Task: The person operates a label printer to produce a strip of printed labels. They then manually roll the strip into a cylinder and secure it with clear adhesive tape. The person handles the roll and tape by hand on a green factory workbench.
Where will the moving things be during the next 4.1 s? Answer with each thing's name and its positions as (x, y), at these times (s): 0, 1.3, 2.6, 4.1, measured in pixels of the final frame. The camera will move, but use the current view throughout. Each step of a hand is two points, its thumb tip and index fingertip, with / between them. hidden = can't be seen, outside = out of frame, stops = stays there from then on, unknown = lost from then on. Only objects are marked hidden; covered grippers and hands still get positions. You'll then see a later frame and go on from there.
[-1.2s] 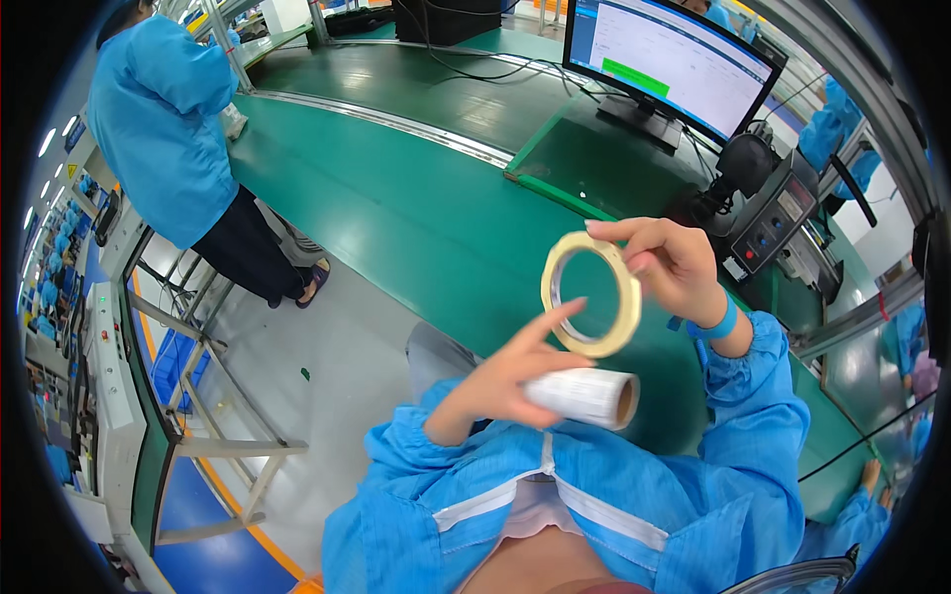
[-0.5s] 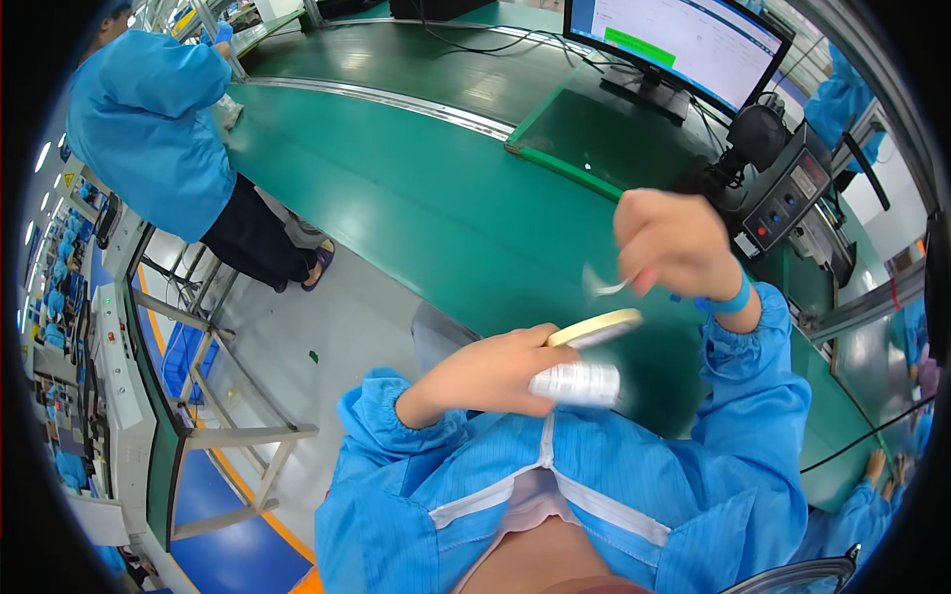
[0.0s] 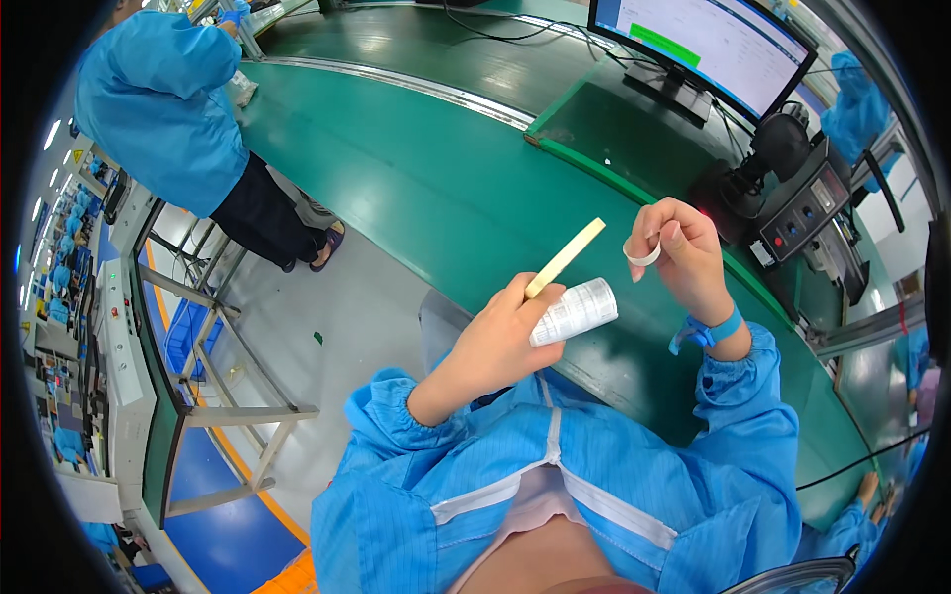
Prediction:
yellowish tape roll: (565, 257) (558, 227) (562, 236) (695, 239)
white label roll: (574, 312) (582, 280) (579, 292) (657, 87)
short piece of tape: (642, 257) hidden (582, 297) hidden
left hand: (555, 343)/(559, 290) (573, 318)/(567, 269) (567, 327)/(571, 270) (583, 293)/(573, 237)
right hand: (677, 226)/(644, 237) (596, 332)/(601, 299) (623, 331)/(606, 250) (735, 255)/(735, 238)

